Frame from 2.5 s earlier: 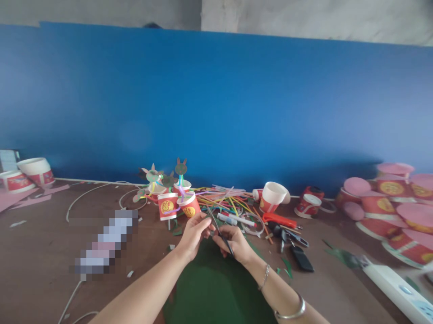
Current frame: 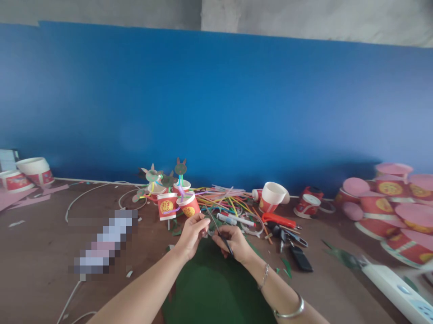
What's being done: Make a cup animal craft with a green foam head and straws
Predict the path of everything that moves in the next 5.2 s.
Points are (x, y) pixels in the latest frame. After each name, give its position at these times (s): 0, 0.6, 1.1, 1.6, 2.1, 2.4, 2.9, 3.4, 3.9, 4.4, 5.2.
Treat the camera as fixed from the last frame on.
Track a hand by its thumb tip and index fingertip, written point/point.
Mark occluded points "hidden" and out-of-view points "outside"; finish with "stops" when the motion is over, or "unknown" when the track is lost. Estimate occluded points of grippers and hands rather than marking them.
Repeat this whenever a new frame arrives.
black-handled scissors: (220, 234) (228, 231) (227, 228) (231, 225) (227, 230) (221, 233) stops
small green foam piece: (208, 216) (217, 247) (213, 228) (215, 225) (207, 213) (207, 212) (209, 213) (211, 214) (211, 214) (211, 215) (208, 213)
left hand: (211, 220)/(204, 226) (221, 250)/(223, 255) (208, 232)/(214, 233) (210, 229)/(215, 229) (206, 214)/(205, 222) (204, 212)/(204, 223) (209, 216)/(207, 227) (212, 218)/(209, 228) (212, 219)/(210, 228) (212, 218)/(208, 226) (208, 216)/(206, 225)
right hand: (211, 237)/(216, 241) (224, 226)/(224, 217) (225, 227)/(224, 217) (225, 220)/(228, 214) (216, 227)/(218, 223) (211, 234)/(211, 233) (211, 234)/(213, 238) stops

